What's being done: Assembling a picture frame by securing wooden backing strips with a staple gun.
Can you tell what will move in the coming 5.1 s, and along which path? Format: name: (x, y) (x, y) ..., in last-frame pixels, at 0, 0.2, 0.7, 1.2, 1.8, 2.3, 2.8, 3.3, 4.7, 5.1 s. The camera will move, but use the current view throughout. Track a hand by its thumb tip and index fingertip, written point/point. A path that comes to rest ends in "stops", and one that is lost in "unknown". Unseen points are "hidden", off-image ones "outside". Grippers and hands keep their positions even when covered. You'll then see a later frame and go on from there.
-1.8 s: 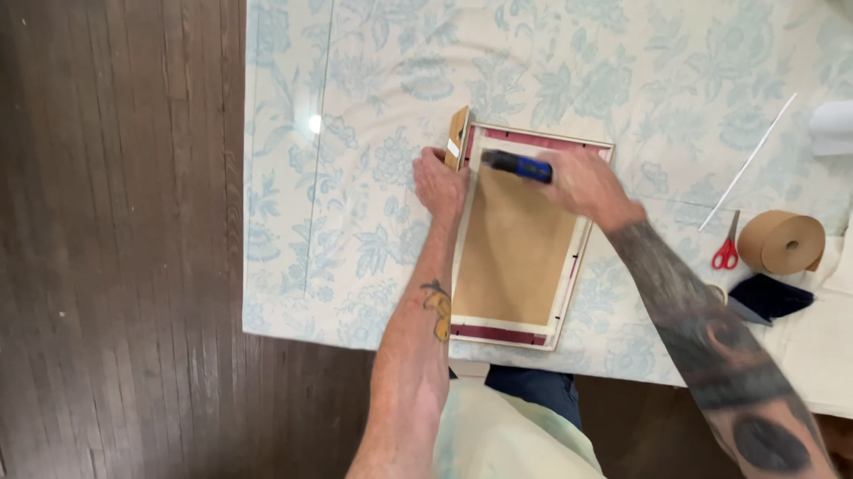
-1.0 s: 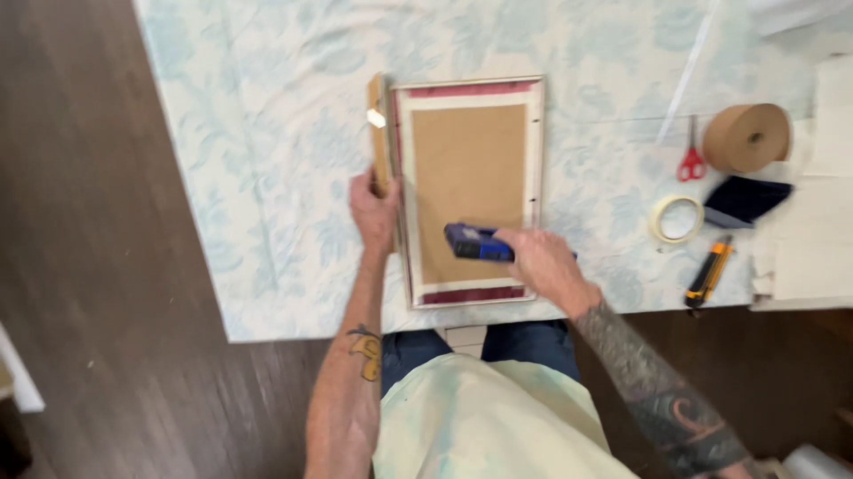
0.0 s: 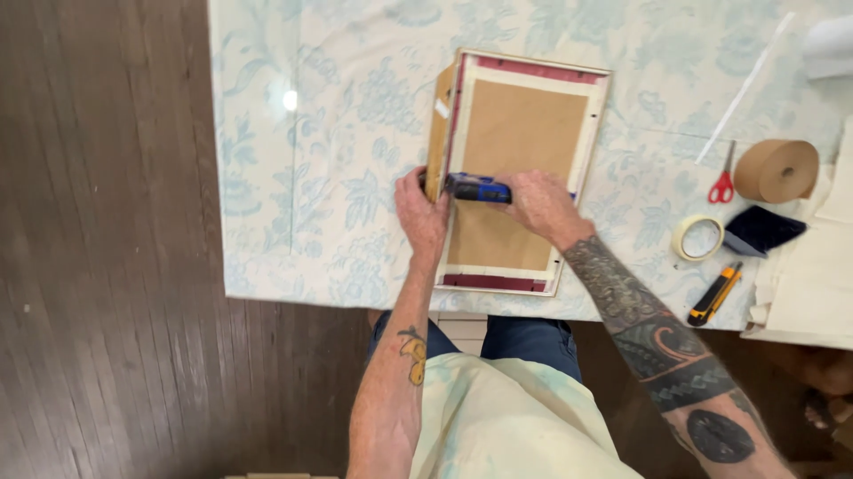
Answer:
blue staple gun: (490, 190) (497, 191) (495, 186) (495, 191) (492, 190) (493, 191) (492, 194) (491, 191) (526, 245) (536, 236)
wooden strip with white label: (437, 149) (435, 143) (427, 135) (437, 146) (441, 140) (442, 143) (441, 147) (440, 147) (434, 149) (429, 193)
left hand: (446, 193)/(423, 166) (445, 194)/(424, 165) (445, 188)/(421, 165) (448, 193)/(425, 169) (447, 194)/(425, 171) (448, 196)/(426, 175) (447, 197)/(427, 179) (448, 196)/(427, 177) (442, 206)/(421, 191) (438, 264)/(414, 230)
right hand: (495, 206)/(496, 191) (499, 195)/(496, 186) (498, 186)/(495, 188) (500, 208)/(499, 191) (499, 209)/(503, 191) (500, 206)/(506, 195) (505, 207)/(512, 198) (503, 206)/(511, 199) (538, 268)/(528, 247) (534, 262)/(535, 243)

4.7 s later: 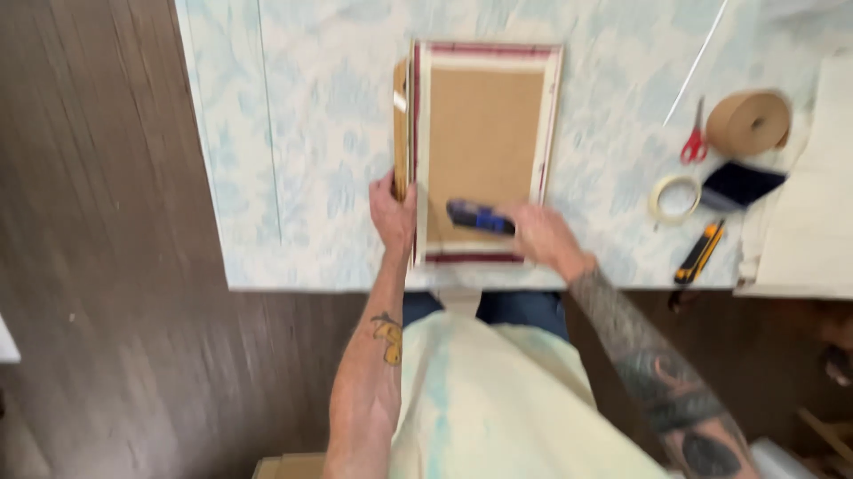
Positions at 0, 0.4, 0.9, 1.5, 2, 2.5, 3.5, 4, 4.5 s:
blue staple gun: (493, 220) (500, 210) (460, 252) (453, 251) (451, 249) (459, 246) (440, 256) (443, 256) (447, 251)
wooden strip with white label: (401, 137) (403, 179) (402, 185) (402, 186) (400, 185) (397, 178) (402, 184) stops
left hand: (414, 190)/(394, 177) (418, 245)/(393, 215) (418, 252)/(392, 220) (417, 253)/(392, 221) (414, 251)/(391, 220) (415, 245)/(392, 218) (417, 252)/(391, 224) stops
right hand: (505, 240)/(495, 222) (499, 234)/(500, 217) (469, 267)/(460, 244) (462, 266)/(452, 244) (463, 262)/(455, 244) (449, 252)/(442, 242) (448, 272)/(440, 250) (449, 269)/(441, 248) (457, 265)/(456, 248)

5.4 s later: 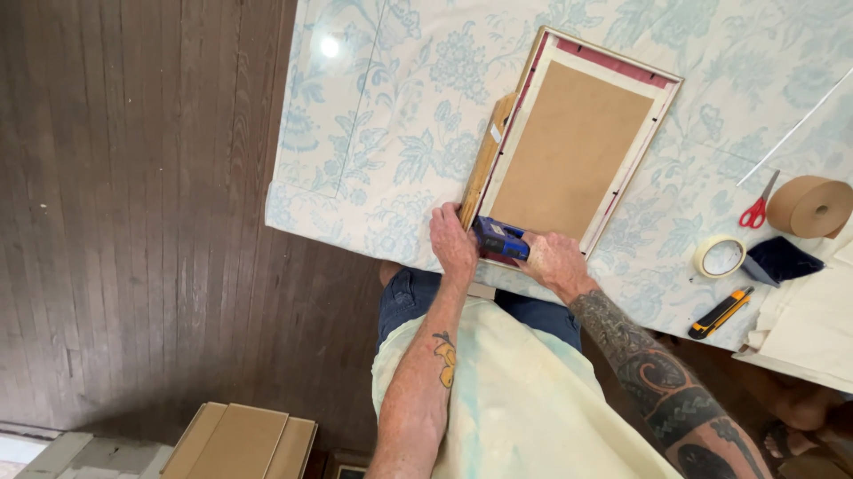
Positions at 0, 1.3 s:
blue staple gun: (508, 242) (689, 275)
right hand: (515, 261)/(526, 251) (682, 258)/(681, 266)

